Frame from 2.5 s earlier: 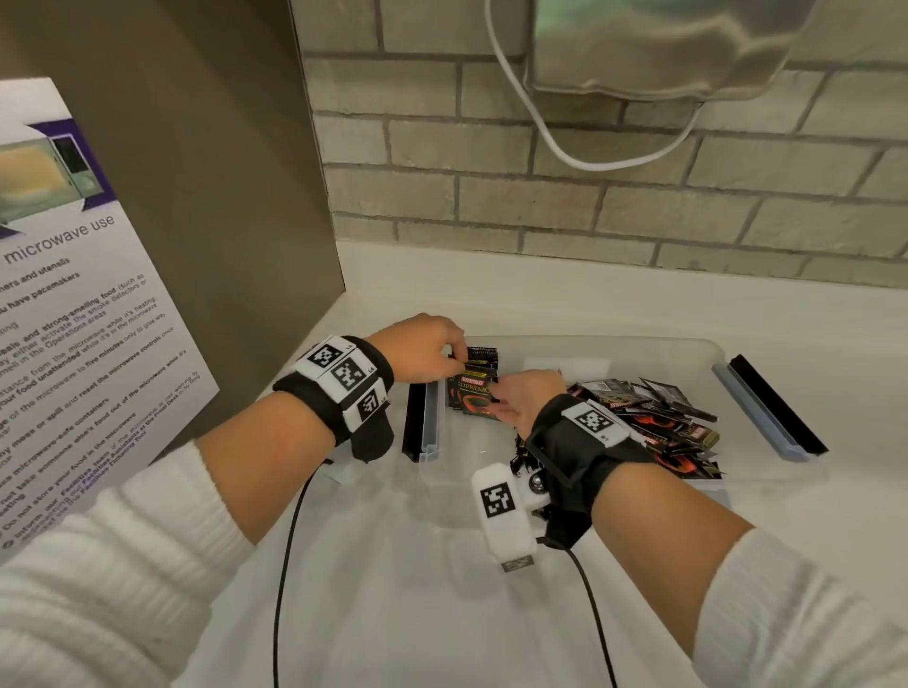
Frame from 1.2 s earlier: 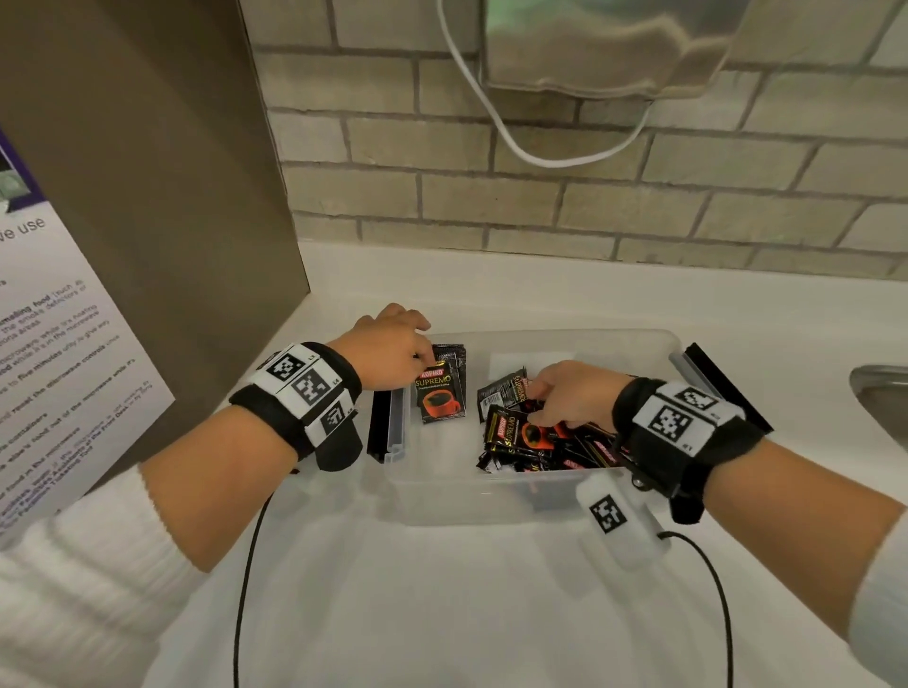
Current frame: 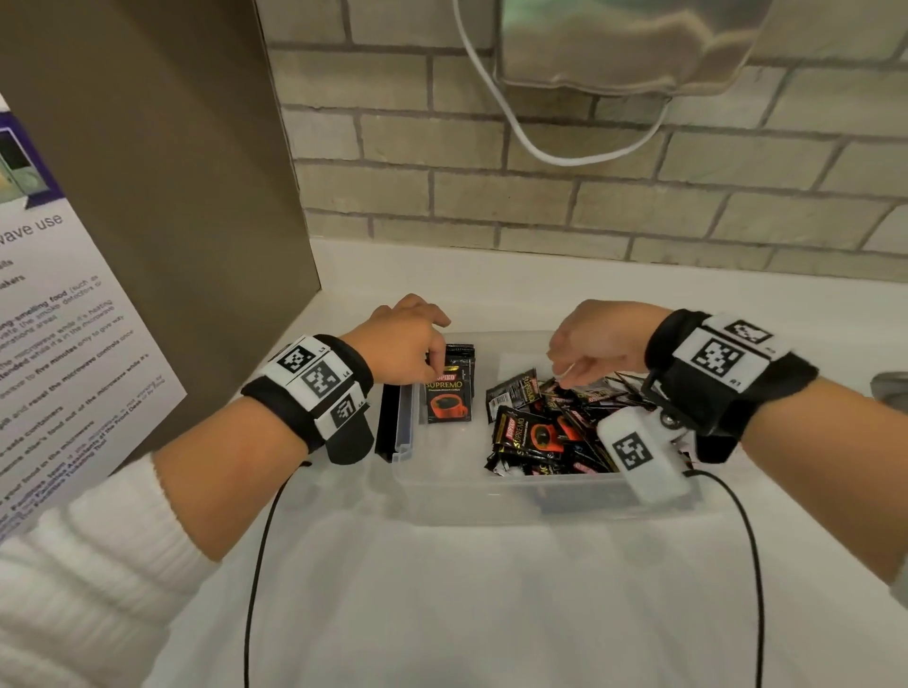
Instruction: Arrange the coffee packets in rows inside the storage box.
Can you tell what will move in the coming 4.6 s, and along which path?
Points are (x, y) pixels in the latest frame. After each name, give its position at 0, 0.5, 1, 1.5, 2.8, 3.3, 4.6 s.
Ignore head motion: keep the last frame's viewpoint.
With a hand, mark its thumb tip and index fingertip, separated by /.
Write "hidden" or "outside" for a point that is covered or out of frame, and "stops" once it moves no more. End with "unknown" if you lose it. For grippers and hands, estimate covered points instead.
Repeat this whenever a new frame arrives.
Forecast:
bunch of black and orange coffee packets: hidden hidden (596, 370) (584, 334) (500, 312) (519, 317) (498, 351)
left hand: (439, 368)/(442, 374) (489, 348)/(489, 348) (538, 336)/(538, 335) (587, 346)/(574, 309) (491, 304)/(493, 297) (510, 335)/(506, 308) (499, 369)/(470, 328)
right hand: (556, 361)/(551, 357) (576, 424)/(585, 362) (630, 354)/(632, 363) (594, 297)/(569, 296) (546, 319)/(533, 308) (550, 315)/(553, 308) (534, 349)/(525, 353)

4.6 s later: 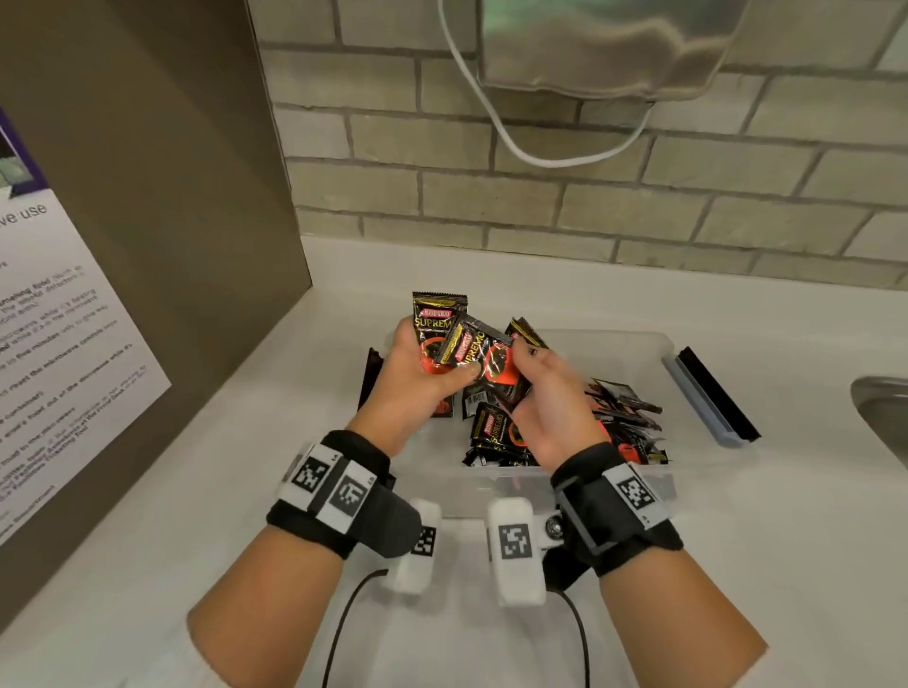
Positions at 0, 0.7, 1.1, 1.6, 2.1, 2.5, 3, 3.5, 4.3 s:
bunch of black and orange coffee packets: (471, 345) (467, 358) (457, 363) (425, 400) (397, 411) (387, 394) (398, 402) (418, 400) (418, 400)
left hand: (475, 364)/(448, 323) (443, 322)/(450, 332) (452, 351)/(438, 319) (392, 367)/(381, 346) (391, 369)/(397, 344) (389, 370)/(402, 356) (388, 371)/(410, 351) (402, 375)/(429, 329) (511, 449)/(528, 435)
right hand: (510, 345)/(501, 349) (504, 370)/(531, 319) (486, 341)/(486, 323) (457, 395)/(456, 382) (435, 391)/(428, 396) (440, 401)/(421, 388) (444, 406)/(434, 393) (494, 366)/(507, 337) (556, 436)/(573, 396)

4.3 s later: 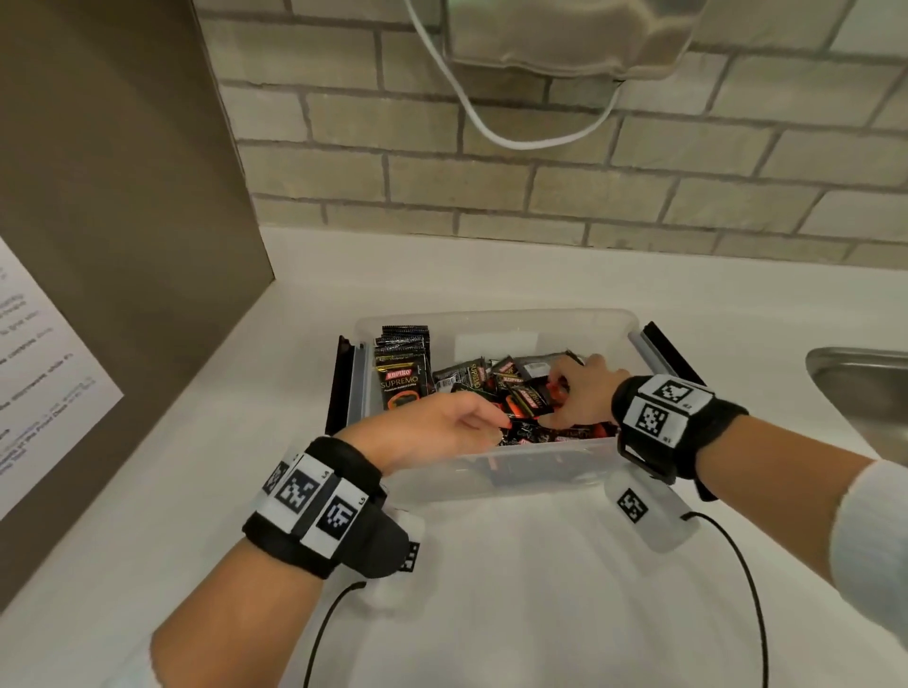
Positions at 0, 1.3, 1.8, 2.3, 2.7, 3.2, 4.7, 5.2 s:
small bunch of black and orange coffee packets: hidden (490, 362) (472, 336) (456, 312) (429, 326) (420, 367) (396, 403) (396, 403)
left hand: (497, 441)/(513, 425) (440, 339)/(447, 321) (469, 350)/(461, 304) (433, 296)/(444, 294) (409, 303)/(409, 274) (369, 333)/(356, 304) (420, 366)/(419, 335) (499, 433)/(504, 421)
right hand: (539, 423)/(553, 382) (546, 336)/(538, 326) (495, 349)/(477, 333) (470, 348)/(491, 320) (443, 331)/(460, 332) (433, 369)/(433, 355) (512, 374)/(524, 339) (530, 430)/(531, 389)

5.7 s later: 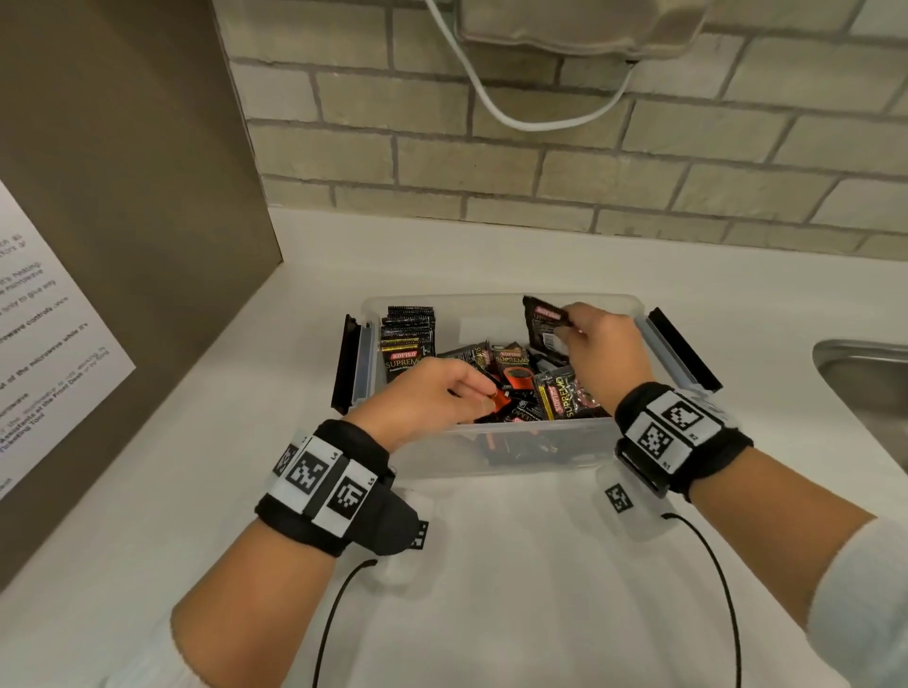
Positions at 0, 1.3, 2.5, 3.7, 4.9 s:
few black and orange coffee packets: (546, 328) (551, 281) (404, 386) (403, 368) hidden
black and orange coffee packet: (504, 400) (464, 300) hidden hidden hidden
left hand: (497, 401)/(503, 387) (464, 303)/(461, 290) (359, 364)/(374, 345) (489, 417)/(519, 374) (532, 327)/(518, 310)
right hand: (564, 323)/(560, 326) (531, 288)/(510, 266) (417, 369)/(424, 364) (572, 414)/(539, 358) (579, 299)/(571, 286)

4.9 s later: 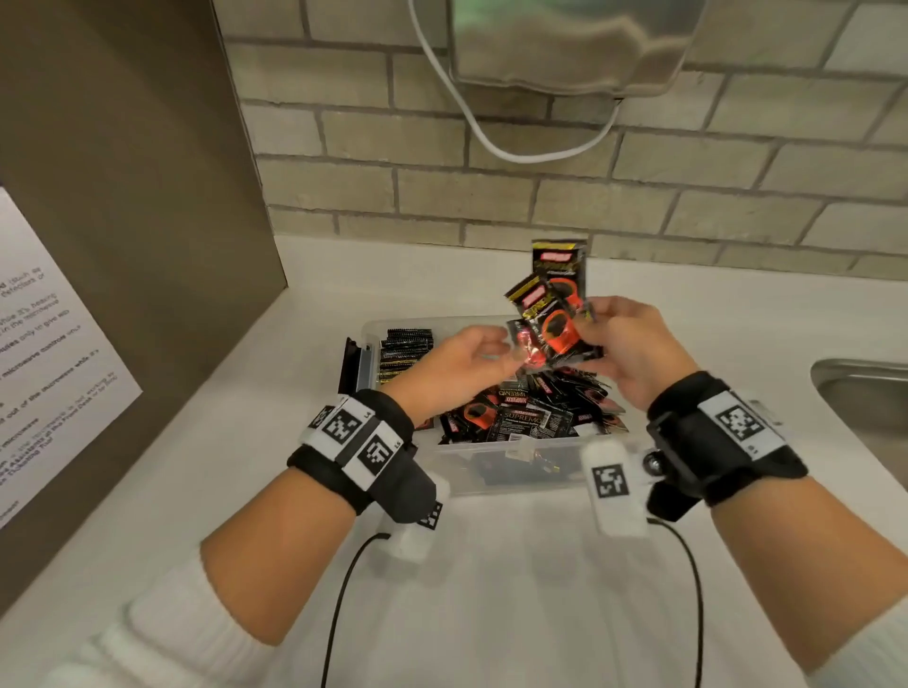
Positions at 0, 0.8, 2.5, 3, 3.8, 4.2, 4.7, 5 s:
bunch of black and orange coffee packets: (550, 308) (472, 362) (411, 416) (398, 423) (408, 429) stops
bunch of black and orange coffee packets: hidden hidden hidden hidden hidden (513, 410) (523, 354) (501, 340)
left hand: (525, 351)/(513, 334) (457, 350)/(453, 340) (379, 361)/(378, 342) (372, 364)/(396, 361) (373, 362)/(394, 362) (371, 363)/(392, 363) (483, 324)/(487, 314) (498, 366)/(515, 346)
right hand: (571, 324)/(564, 311) (492, 351)/(483, 336) (434, 403)/(431, 392) (415, 380)/(416, 393) (501, 427)/(496, 363) (510, 453)/(503, 385) (528, 351)/(512, 314) (511, 332)/(508, 300)

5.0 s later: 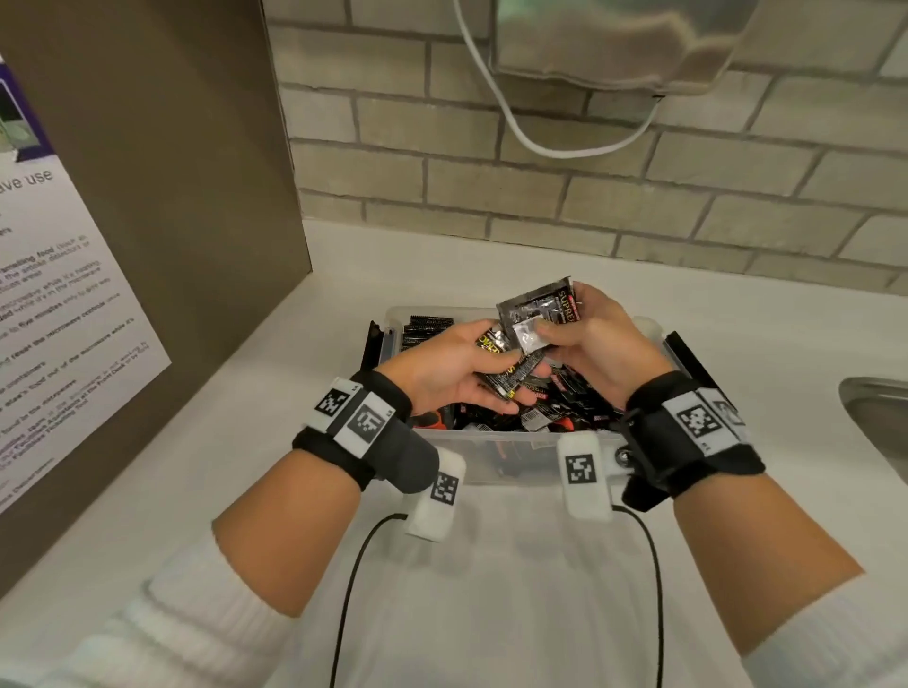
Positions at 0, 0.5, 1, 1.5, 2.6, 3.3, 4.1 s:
bunch of black and orange coffee packets: (525, 333) (502, 358) (481, 336) (487, 341) (498, 355) (496, 332) (432, 347)
left hand: (521, 359)/(539, 340) (496, 354)/(498, 335) (471, 335)/(465, 314) (475, 344)/(477, 314) (459, 328)/(485, 324) (480, 325)/(491, 309) (434, 355)/(433, 324)
right hand: (535, 326)/(534, 294) (528, 359)/(546, 349) (504, 346)/(514, 321) (533, 309)/(489, 347) (520, 347)/(532, 308) (495, 331)/(483, 319) (446, 334)/(422, 312)

